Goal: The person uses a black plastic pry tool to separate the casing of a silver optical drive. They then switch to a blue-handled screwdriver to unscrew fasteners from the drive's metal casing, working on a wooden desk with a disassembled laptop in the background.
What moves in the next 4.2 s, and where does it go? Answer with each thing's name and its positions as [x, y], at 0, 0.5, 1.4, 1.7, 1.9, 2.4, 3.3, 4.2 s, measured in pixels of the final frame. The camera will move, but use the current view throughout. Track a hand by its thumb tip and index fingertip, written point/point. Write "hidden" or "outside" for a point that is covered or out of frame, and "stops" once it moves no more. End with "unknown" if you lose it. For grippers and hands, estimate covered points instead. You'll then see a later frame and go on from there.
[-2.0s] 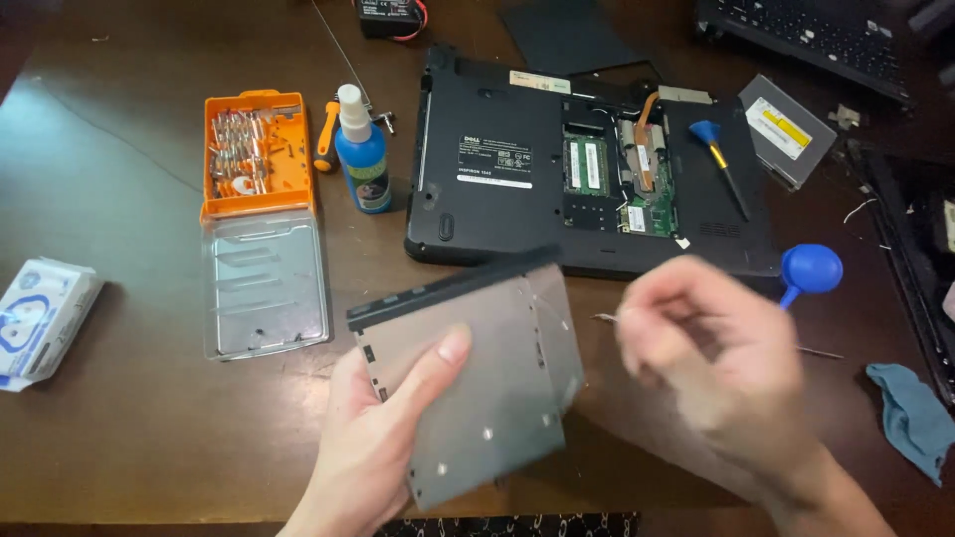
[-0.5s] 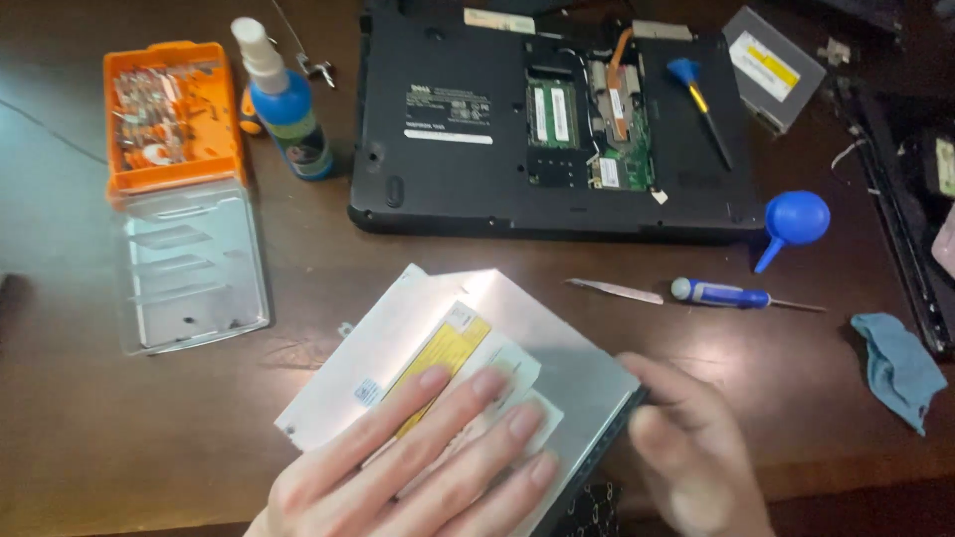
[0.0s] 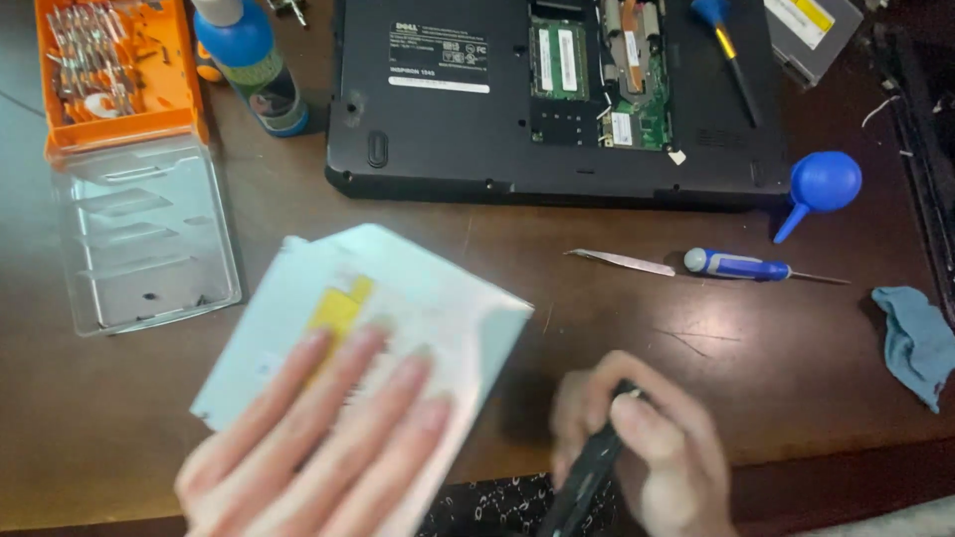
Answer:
silver optical drive: [366, 385] [425, 410] [415, 410] [416, 406] [417, 406] [399, 403] [383, 415] [360, 391]
black plastic drive bezel strip: [589, 470] [591, 428] [573, 432] [571, 427] [569, 422] [562, 422] [522, 437] [619, 446]
left hand: [418, 436]/[441, 392] [479, 465]/[475, 429] [439, 477]/[477, 450] [463, 491]/[485, 448] [460, 490]/[485, 446] [441, 483]/[479, 450] [407, 488]/[473, 468] [416, 458]/[427, 419]
right hand: [618, 400]/[597, 429] [639, 351]/[552, 372] [603, 369]/[549, 354] [600, 365]/[546, 364] [602, 364]/[550, 357] [593, 368]/[545, 363] [569, 376]/[417, 387] [667, 383]/[598, 467]

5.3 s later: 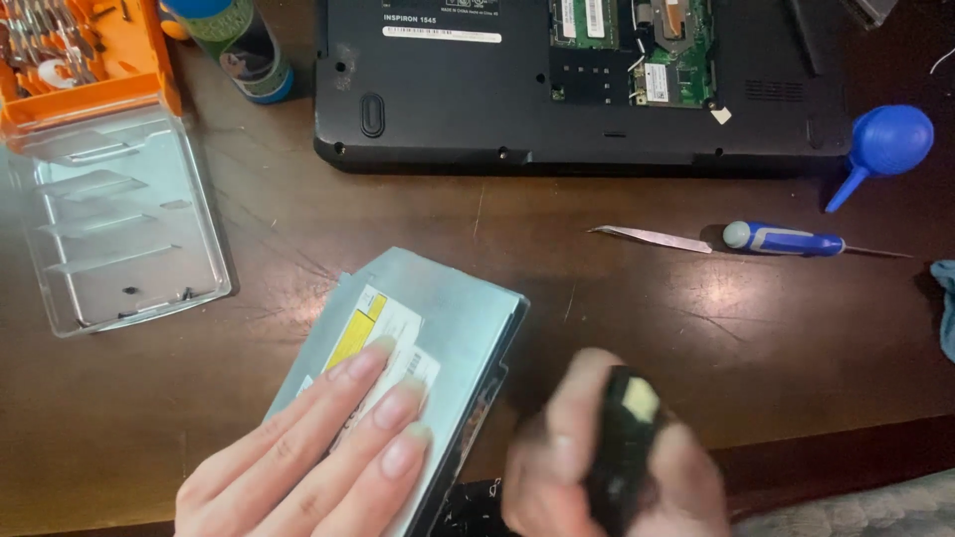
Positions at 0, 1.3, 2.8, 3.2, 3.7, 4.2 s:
silver optical drive: [395, 391] [407, 389] [429, 489] [433, 500] [440, 511] [528, 453]
black plastic drive bezel strip: [622, 447] [546, 405] [746, 459] [757, 476] [775, 475] [759, 321]
left hand: [422, 447]/[411, 427] [453, 471]/[423, 429] outside/[436, 485] outside/[442, 495] outside/[475, 500] outside/[595, 292]
right hand: [676, 430]/[577, 468] [571, 360]/[414, 318] [593, 516]/[594, 467] [592, 534]/[598, 481] outside/[616, 489] [673, 365]/[651, 334]

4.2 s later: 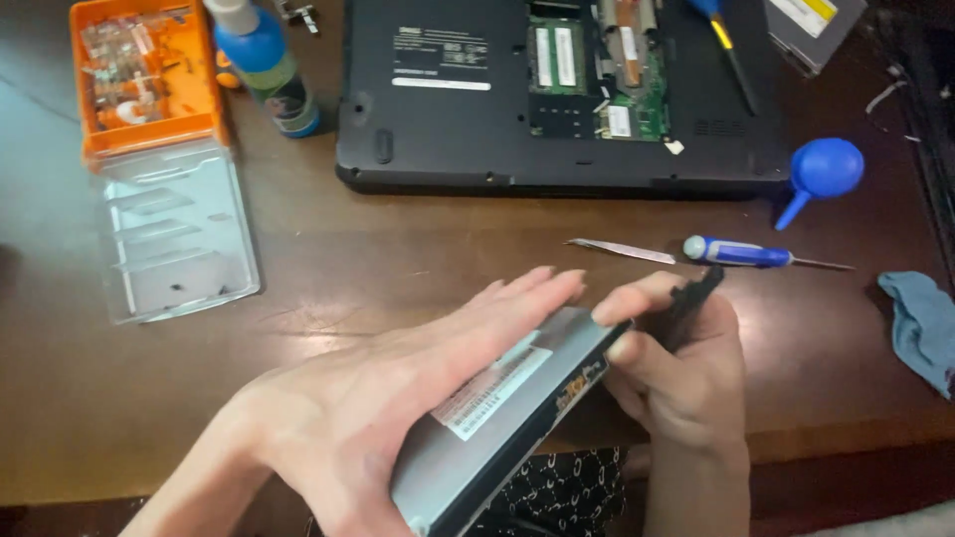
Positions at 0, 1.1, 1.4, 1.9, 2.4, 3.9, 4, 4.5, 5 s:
silver optical drive: [500, 410] [561, 387] [587, 387] [610, 392] [625, 398] [538, 369] [534, 370] [537, 357] [523, 353]
black plastic drive bezel strip: [686, 310] [681, 337] [667, 386] [652, 389] [658, 393] [622, 379] [622, 378] [602, 362] [595, 355]
left hand: outside/[548, 280] [601, 525]/[615, 272] [650, 471]/[606, 284] [661, 438]/[617, 295] [671, 451]/[627, 302] [612, 410]/[624, 291] [619, 427]/[616, 288] [633, 501]/[568, 228] [622, 486]/[549, 226]
right hand: [619, 346]/[608, 327] [737, 301]/[630, 276] [692, 329]/[632, 365] [664, 320]/[601, 347] [669, 328]/[593, 340] [647, 312]/[562, 300] [646, 311]/[561, 291] [630, 287]/[508, 272] [612, 270]/[527, 289]

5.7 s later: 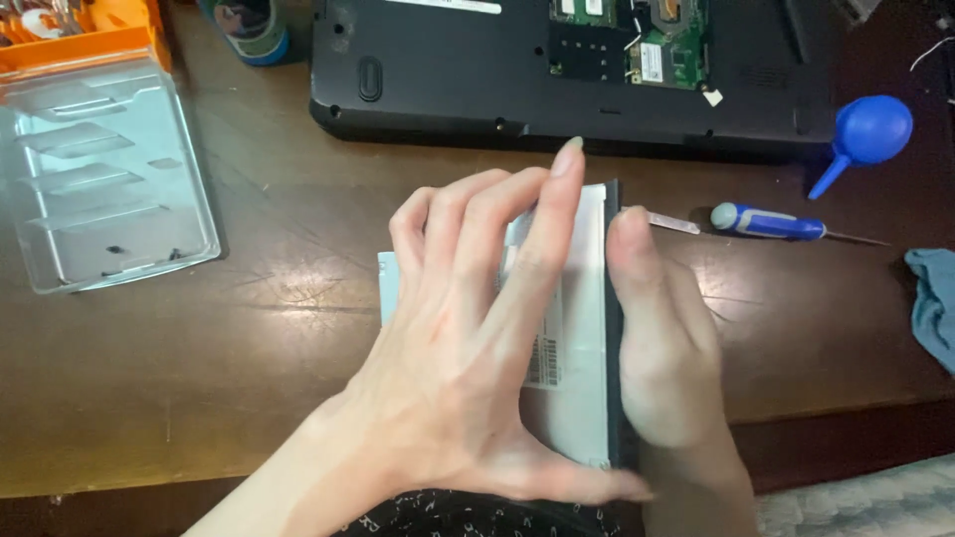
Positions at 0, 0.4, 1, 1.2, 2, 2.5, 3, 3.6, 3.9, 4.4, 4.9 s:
silver optical drive: [530, 331] [552, 332] [592, 351] [578, 349] [615, 349] [635, 340] [630, 342] [635, 327] [615, 324] [584, 279] [597, 234]
black plastic drive bezel strip: [615, 328] [625, 328] [661, 335] [650, 346] [683, 328] [716, 316] [704, 326] [718, 311] [696, 315] [654, 258] [664, 203]
left hand: [649, 512]/[571, 164] [614, 498]/[583, 143] [707, 500]/[556, 134] outside/[532, 147] [735, 517]/[600, 140] [735, 482]/[652, 132] [739, 488]/[632, 140] [748, 500]/[653, 140] [718, 517]/[727, 205] [659, 446]/[653, 161] [676, 370]/[629, 101]
right hand: [638, 218]/[545, 264] [639, 197]/[565, 278] [847, 221]/[576, 219] [802, 319]/[634, 275] [707, 412]/[731, 421] [678, 385]/[701, 395] [735, 357]/[651, 389] [720, 318]/[645, 352] [702, 311]/[605, 274] [653, 219]/[614, 254] [653, 162]/[658, 242]

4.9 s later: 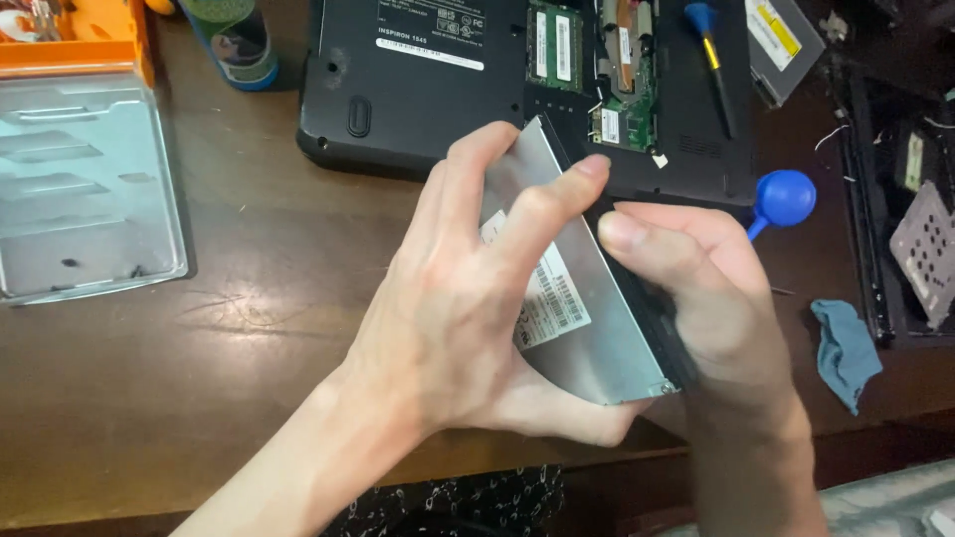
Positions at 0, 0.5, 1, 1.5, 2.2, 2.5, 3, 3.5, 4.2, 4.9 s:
silver optical drive: [560, 276] [560, 269] [561, 267] [567, 272] [527, 292] [484, 305] [495, 348] [451, 317] [472, 305] [463, 296]
black plastic drive bezel strip: [616, 254] [615, 245] [612, 240] [620, 243] [601, 273] [565, 296] [553, 293] [541, 290] [562, 284] [545, 279]
blue-handled screwdriver: [783, 292] [783, 292] [783, 292] [783, 292] [783, 292] [783, 292] [783, 292] [783, 292] [720, 252] [820, 533]
left hand: [622, 399]/[591, 169] [642, 393]/[581, 156] [658, 397]/[602, 161] [658, 388]/[616, 184] [566, 406]/[595, 238] [531, 416]/[563, 267] [539, 406]/[545, 279] [526, 412]/[538, 266] [543, 387]/[559, 256] [525, 387]/[533, 267]
right hand: [608, 219]/[611, 287] [631, 225]/[573, 253] [624, 211]/[562, 241] [639, 222]/[581, 250] [739, 253]/[674, 292] [677, 293]/[671, 330] [127, 150]/[178, 124] [810, 75]/[810, 87] [716, 278]/[720, 243] [771, 389]/[780, 424]

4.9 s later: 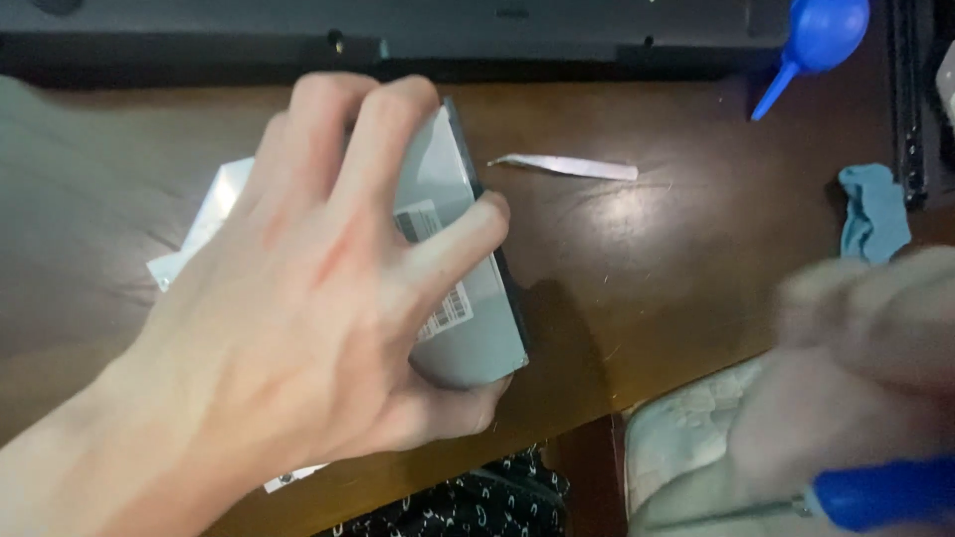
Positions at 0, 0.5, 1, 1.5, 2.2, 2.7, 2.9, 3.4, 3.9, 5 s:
silver optical drive: [366, 283] [375, 261] [368, 261] [338, 278] [273, 304] [286, 219] [252, 202] [227, 148] [221, 138] [192, 133]
black plastic drive bezel strip: [491, 231] [497, 211] [490, 207] [450, 209] [385, 229] [399, 172] [379, 103] [375, 91] [377, 96] [357, 88]
blue-handled screwdriver: [873, 495] [850, 399] [830, 387] [800, 370] [865, 7] [556, 37] outside [801, 12] [659, 79] [632, 125]
left hand: [486, 386]/[465, 222] [469, 371]/[416, 221] [474, 371]/[421, 206] [474, 382]/[426, 172] [463, 375]/[368, 184] [345, 209]/[376, 124] [429, 271]/[360, 45] [396, 280]/[373, 42] [388, 284]/[378, 62] [377, 290]/[358, 53]
right hand: [809, 317]/[820, 362] [716, 415]/[725, 459] unknown

